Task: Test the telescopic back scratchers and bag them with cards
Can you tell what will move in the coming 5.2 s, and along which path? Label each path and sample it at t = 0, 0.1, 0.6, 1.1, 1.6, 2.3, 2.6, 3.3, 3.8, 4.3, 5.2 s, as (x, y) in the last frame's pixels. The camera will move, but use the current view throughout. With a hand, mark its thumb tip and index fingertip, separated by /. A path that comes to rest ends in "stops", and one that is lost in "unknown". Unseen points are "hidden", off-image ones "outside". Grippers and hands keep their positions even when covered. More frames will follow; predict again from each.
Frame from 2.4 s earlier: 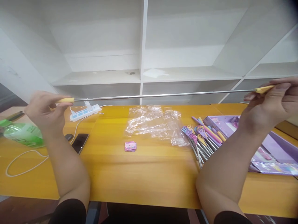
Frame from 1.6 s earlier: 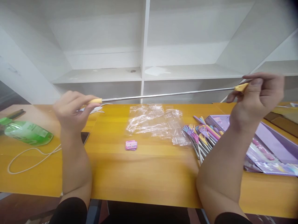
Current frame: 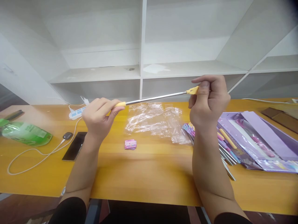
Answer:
yellow telescopic back scratcher: (156, 98) (158, 98) (150, 109) (141, 106) (135, 108) (137, 99) (138, 93) (148, 91) (163, 89) (165, 87) (168, 87)
left hand: (124, 107)/(120, 104) (125, 107)/(122, 105) (139, 114)/(137, 113) (133, 111)/(130, 110) (127, 109)/(126, 105) (102, 99)/(101, 99) (87, 97)/(84, 97) (78, 96)/(76, 95) (73, 96)/(71, 93) (62, 95)/(48, 95) (83, 96)/(86, 97)
right hand: (207, 80)/(192, 84) (207, 81)/(193, 84) (177, 99)/(164, 98) (162, 102)/(156, 98) (150, 109)/(149, 110) (174, 96)/(171, 96) (190, 90)/(190, 89) (222, 84)/(222, 85) (259, 89)/(265, 80) (275, 81)/(277, 76) (252, 74)/(231, 79)

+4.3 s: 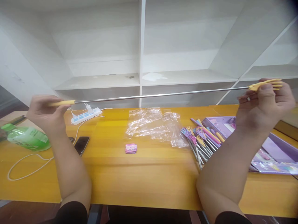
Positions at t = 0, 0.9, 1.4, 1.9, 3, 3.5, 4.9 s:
yellow telescopic back scratcher: (163, 95) (165, 95) (162, 98) (157, 105) (171, 100) (175, 97) (153, 110)
clear plastic bag: hidden hidden hidden hidden hidden (144, 126) (78, 92)
left hand: (72, 101)/(59, 102) (90, 102)/(93, 103) unknown
right hand: (257, 90)/(259, 85) (236, 84)/(220, 88) (214, 86)/(196, 93) (204, 90)/(178, 97) (166, 99)/(167, 112) (170, 96)/(171, 109) (139, 117)/(140, 113)

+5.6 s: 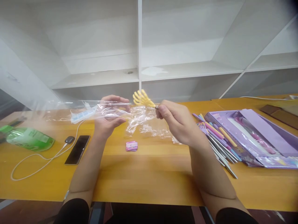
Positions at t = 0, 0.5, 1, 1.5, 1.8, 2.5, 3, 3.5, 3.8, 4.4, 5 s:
yellow telescopic back scratcher: (158, 108) (160, 112) (163, 114) (161, 114) (156, 115) (133, 108) (118, 109) (116, 109) (115, 108) (117, 105) (128, 101)
clear plastic bag: (81, 112) (84, 111) (82, 122) (97, 111) (105, 110) (96, 106) (102, 106) (106, 106) (114, 107) (116, 103) (126, 99)
left hand: (126, 122)/(118, 100) (128, 121)/(118, 101) (138, 123)/(123, 104) (142, 123)/(131, 102) (142, 118)/(141, 112) (130, 109)/(129, 105) (135, 111)/(135, 107) (134, 113)/(133, 107) (144, 122)/(146, 118) (141, 118)/(143, 118) (141, 116)/(143, 123)
right hand: (162, 107)/(160, 119) (162, 114)/(161, 112) (164, 116)/(164, 117) (159, 116)/(156, 113) (151, 118)/(149, 112) (163, 113)/(155, 106) (153, 115)/(151, 113) (157, 118)/(150, 119) (153, 121)/(149, 122) (150, 125)/(145, 126) (144, 121)/(144, 124)

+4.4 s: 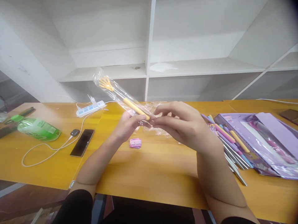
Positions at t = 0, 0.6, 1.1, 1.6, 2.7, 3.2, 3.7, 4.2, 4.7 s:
yellow telescopic back scratcher: (124, 100) (135, 96) (132, 94) (132, 94) (133, 94) (135, 92) (126, 107) (130, 122) (129, 123)
clear plastic bag: (123, 97) (134, 94) (131, 92) (127, 87) (126, 83) (130, 85) (121, 101) (125, 108) (125, 111)
left hand: (148, 115)/(150, 115) (148, 112)/(150, 120) (151, 117)/(150, 121) (153, 120)/(154, 120) (154, 120)/(152, 107) (152, 117)/(153, 108) (125, 94)/(128, 94) (125, 97)/(131, 100) (127, 99)/(133, 105)
right hand: (159, 123)/(153, 124) (151, 118)/(151, 121) (151, 116)/(153, 118) (148, 119)/(162, 123) (152, 113)/(154, 125) (153, 111)/(152, 124) (143, 127)/(148, 132) (133, 142)/(133, 133) (134, 143)/(134, 137)

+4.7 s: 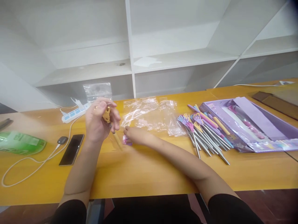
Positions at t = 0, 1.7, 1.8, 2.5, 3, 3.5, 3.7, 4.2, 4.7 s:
yellow telescopic back scratcher: (111, 126) (128, 142) (126, 142) (129, 138) (134, 141) (135, 149) (134, 150) stops
clear plastic bag: (105, 113) (129, 134) (128, 135) (130, 132) (135, 134) (136, 142) (135, 144) (133, 147) (134, 147)
small pink card: (127, 139) hidden hidden (144, 117) (154, 117) (159, 110) (158, 109) (147, 110) (147, 111)
left hand: (104, 101)/(114, 106) (132, 114)/(127, 122) (131, 114)/(128, 121) (130, 112)/(124, 125) (143, 122)/(135, 122) (148, 127)/(137, 118) (147, 129)/(136, 118) (148, 131)/(141, 110) (148, 135)/(137, 108)

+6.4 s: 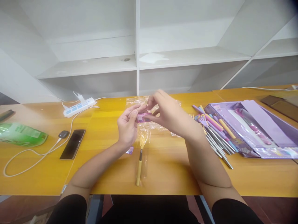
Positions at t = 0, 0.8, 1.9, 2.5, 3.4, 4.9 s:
yellow telescopic back scratcher: (141, 156) (141, 158) (143, 149) (150, 143) (152, 141) (149, 144)
clear plastic bag: (142, 150) (143, 152) (143, 145) (151, 139) (153, 137) (150, 140)
small pink card: (144, 118) (144, 119) (144, 109) (160, 125) (158, 125) (151, 124)
left hand: (138, 109)/(140, 107) (137, 109)/(139, 106) (150, 147)/(151, 146) (158, 146)/(157, 148) (158, 134)/(156, 119) (149, 125)/(150, 122)
right hand: (144, 115)/(148, 111) (144, 116)/(147, 111) (144, 119)/(146, 115) (159, 118)/(157, 123) (159, 113)/(157, 121) (157, 127)/(158, 128)

